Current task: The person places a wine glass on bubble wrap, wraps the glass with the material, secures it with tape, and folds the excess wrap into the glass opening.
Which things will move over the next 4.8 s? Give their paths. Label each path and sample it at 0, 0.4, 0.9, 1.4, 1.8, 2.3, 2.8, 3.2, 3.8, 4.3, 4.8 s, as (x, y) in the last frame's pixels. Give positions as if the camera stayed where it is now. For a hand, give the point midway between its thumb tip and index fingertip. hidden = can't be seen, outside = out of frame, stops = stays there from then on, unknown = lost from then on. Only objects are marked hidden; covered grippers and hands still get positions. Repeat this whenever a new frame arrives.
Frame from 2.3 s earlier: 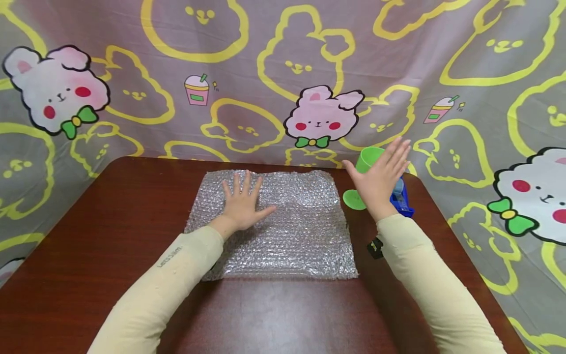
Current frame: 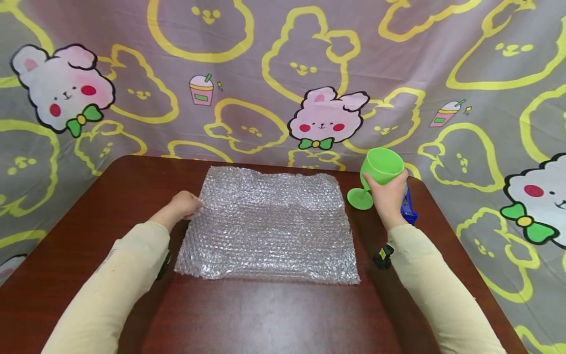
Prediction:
green plastic wine glass: (376, 175) (372, 165) (292, 184) (249, 204) (234, 209) (235, 215) (235, 217) (234, 218) (238, 219) (240, 218) (246, 219)
clear bubble wrap sheet: (271, 224) (272, 224) (272, 224) (271, 223) (275, 223) (280, 224) (283, 226) (285, 228) stops
left hand: (200, 207) (199, 206) (198, 204) (200, 205) (205, 204) (210, 204) (211, 205) (213, 202) (223, 194) (228, 200) (237, 200)
right hand: (382, 167) (377, 154) (307, 165) (259, 182) (244, 189) (243, 194) (245, 196) (247, 197) (250, 198) (252, 200) (259, 201)

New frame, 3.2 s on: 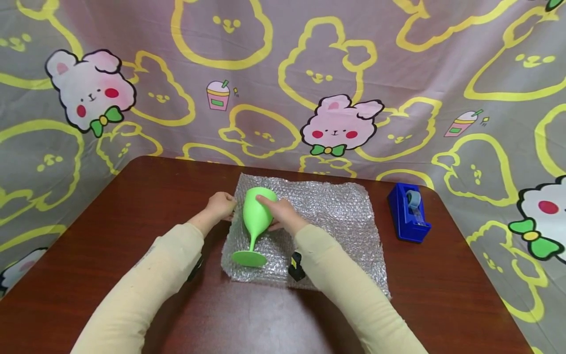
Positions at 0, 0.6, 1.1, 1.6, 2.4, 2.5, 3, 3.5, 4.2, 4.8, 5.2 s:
green plastic wine glass: (256, 220) (260, 221) (262, 221) (267, 221) (273, 222) (274, 221) (277, 222) (278, 222) (281, 222) (284, 223) (286, 223)
left hand: (234, 204) (243, 196) (247, 202) (256, 203) (262, 201) (262, 201) (270, 202) (269, 199) (274, 203) (279, 203) (279, 206)
right hand: (267, 199) (270, 201) (273, 203) (280, 204) (287, 201) (288, 199) (287, 203) (288, 207) (293, 209) stops

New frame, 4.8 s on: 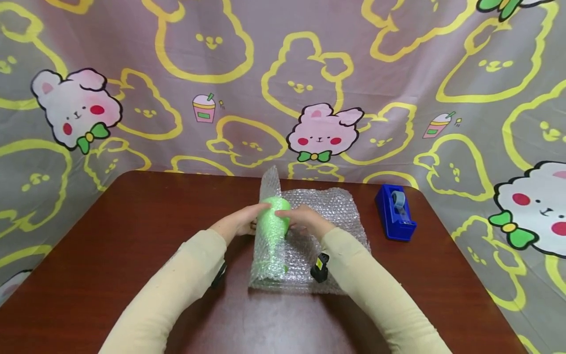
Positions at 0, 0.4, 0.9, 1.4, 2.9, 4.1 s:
green plastic wine glass: (274, 229) (276, 229) (280, 230) (279, 229) (284, 230) (291, 230)
left hand: (268, 210) (269, 213) (274, 209) (275, 209) (276, 214) (283, 212)
right hand: (282, 215) (284, 215) (295, 211) (289, 207) (290, 218) (294, 221)

